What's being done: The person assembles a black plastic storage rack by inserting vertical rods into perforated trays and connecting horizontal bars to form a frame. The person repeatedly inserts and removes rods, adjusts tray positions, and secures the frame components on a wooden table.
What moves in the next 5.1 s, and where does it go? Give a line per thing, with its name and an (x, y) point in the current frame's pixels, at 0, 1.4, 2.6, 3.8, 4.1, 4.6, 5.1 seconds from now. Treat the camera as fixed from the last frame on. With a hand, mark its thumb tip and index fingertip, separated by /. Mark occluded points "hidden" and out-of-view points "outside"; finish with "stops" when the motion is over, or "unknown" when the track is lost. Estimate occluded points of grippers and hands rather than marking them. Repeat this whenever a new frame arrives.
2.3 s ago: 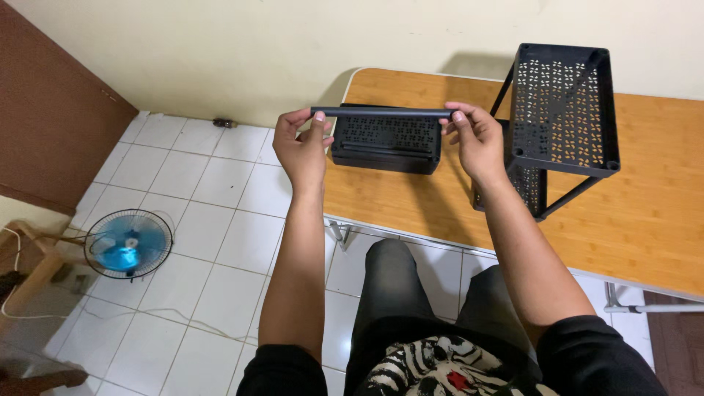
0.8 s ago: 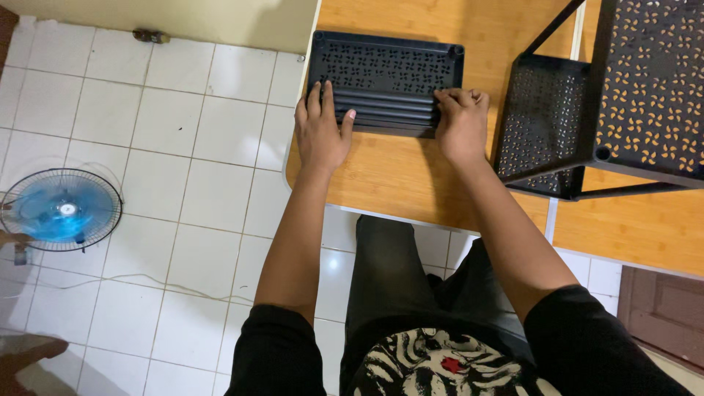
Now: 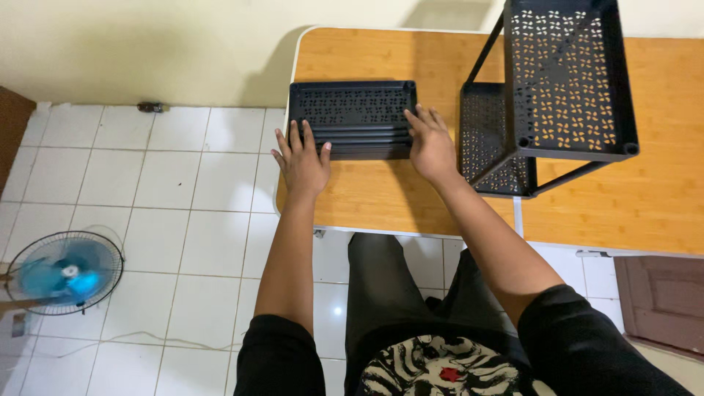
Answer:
black two-tier rack of perforated trays and rods: (544, 105) (524, 87) (523, 85) (576, 147) (576, 140) (570, 131) (572, 131)
left hand: (328, 145)/(304, 123) (539, 146)/(539, 128) (525, 155)/(523, 138) (510, 133)/(495, 138) (506, 123)/(507, 86) (498, 117)/(504, 125) (505, 119)/(507, 126)
right hand: (415, 132)/(407, 111) (583, 118)/(604, 84) (569, 143)/(573, 126) (515, 176)/(529, 136) (509, 168)/(520, 156) (504, 164)/(519, 147) (508, 164)/(522, 146)

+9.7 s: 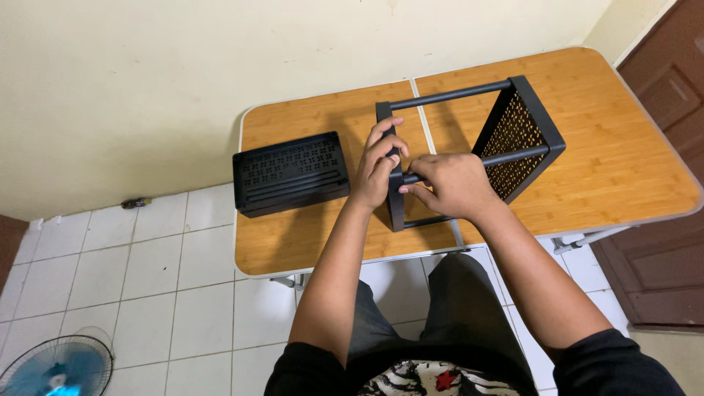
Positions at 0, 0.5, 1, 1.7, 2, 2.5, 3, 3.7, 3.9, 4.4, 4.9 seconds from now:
black two-tier rack of perforated trays and rods: (464, 150) (465, 156) (470, 170) (478, 178) (479, 182) (476, 183) stops
left hand: (393, 160)/(402, 157) (392, 160)/(409, 141) (395, 182)/(413, 160) (390, 152)/(390, 123) (387, 145)/(408, 131) (390, 159)/(401, 148) (395, 150)/(397, 151) (392, 157)/(396, 160) (390, 159)/(396, 159) (392, 157)/(397, 159) (395, 156)/(399, 159)
right hand: (401, 191)/(417, 176) (438, 172)/(453, 154) (471, 134)/(477, 95) (437, 147)/(446, 131) (400, 166)/(419, 140) (403, 178)/(419, 146) (401, 174)/(409, 148) (397, 183)/(413, 167) stops

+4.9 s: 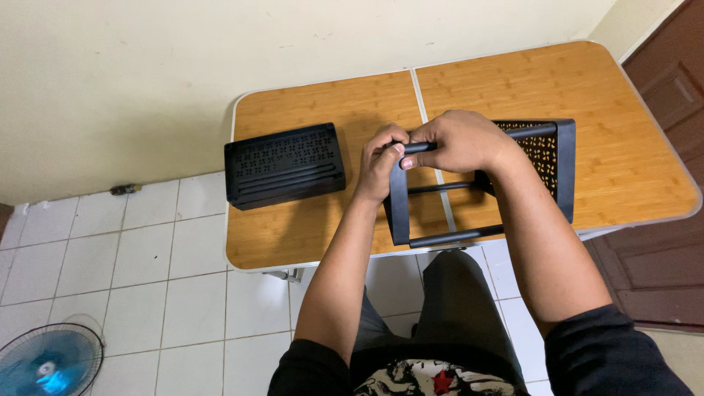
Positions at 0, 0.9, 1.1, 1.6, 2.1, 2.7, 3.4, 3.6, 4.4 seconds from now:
black two-tier rack of perforated trays and rods: (480, 180) (481, 181) (480, 179) (482, 181) (470, 169) (466, 133) (455, 123) (451, 121) (449, 123)
left hand: (401, 147)/(404, 150) (390, 143)/(393, 148) (390, 143)/(393, 148) (393, 142)/(398, 147) (383, 129)/(389, 135) (373, 92)/(372, 91) (392, 171)/(388, 161) (389, 178)/(384, 181) (384, 197)/(378, 187)
right hand: (404, 170)/(422, 159) (397, 166)/(420, 160) (400, 165)/(428, 157) (407, 163)/(424, 145) (462, 146)/(472, 113) (534, 131)/(557, 86) (520, 111)/(539, 79) (546, 116)/(531, 106) (477, 174)/(483, 164)

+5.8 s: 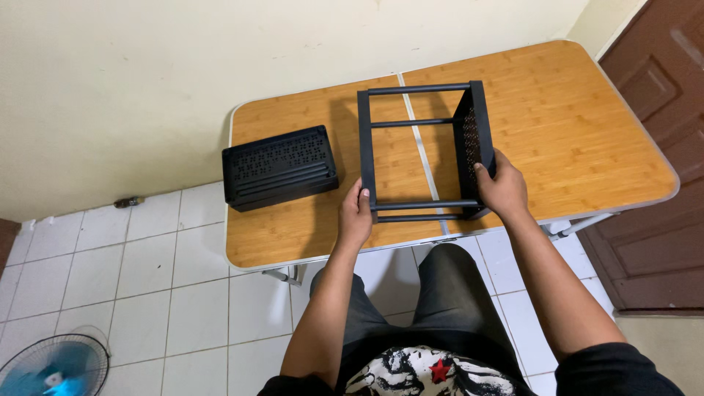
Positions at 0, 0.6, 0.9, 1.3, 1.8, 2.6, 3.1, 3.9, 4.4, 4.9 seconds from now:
black two-tier rack of perforated trays and rods: (425, 152) (417, 156) (414, 153) (414, 145) (415, 140) (418, 142) stops
left hand: (366, 189)/(369, 176) (365, 193)/(373, 173) (365, 183)/(372, 176) (363, 176)/(347, 151) (363, 174)/(370, 169) (362, 178)/(371, 170) stops
right hand: (478, 164)/(488, 149) (470, 159)/(480, 146) (468, 158)/(480, 136) (394, 192)/(401, 189) (373, 201)/(383, 190) (372, 202)/(383, 192) (374, 201)/(382, 193) (373, 203)/(382, 193) (371, 204)/(385, 194) (372, 202)/(376, 189)

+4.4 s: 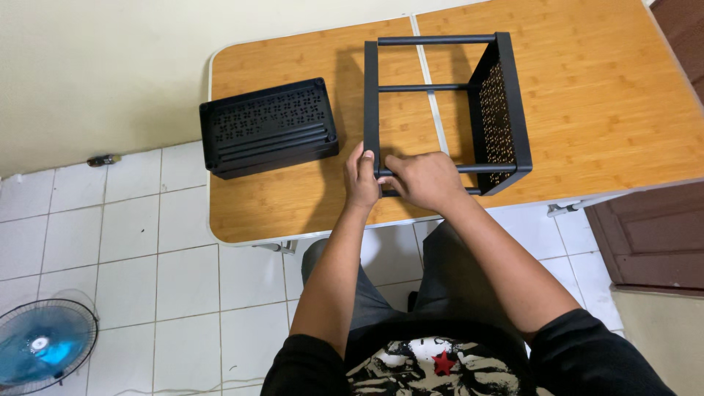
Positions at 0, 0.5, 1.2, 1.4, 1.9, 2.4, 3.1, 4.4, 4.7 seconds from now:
black two-tier rack of perforated trays and rods: (444, 116) (445, 116) (444, 117) (444, 116) (444, 116) (444, 114) (452, 116) (465, 114) (468, 114)
left hand: (369, 153)/(379, 144) (370, 152)/(380, 144) (370, 150)/(378, 138) (370, 149)/(379, 141) (370, 149)/(381, 146) (390, 169)/(379, 163) (376, 151)/(357, 130) (380, 96)/(390, 74) (377, 93)/(394, 71)
right hand: (382, 182)/(399, 171) (384, 181)/(389, 165) (393, 183)/(402, 168) (422, 180)/(436, 152) (474, 181)/(519, 143) (479, 180)/(494, 170) (514, 161)/(556, 117) (542, 80)/(555, 36) (416, 139)/(418, 115)

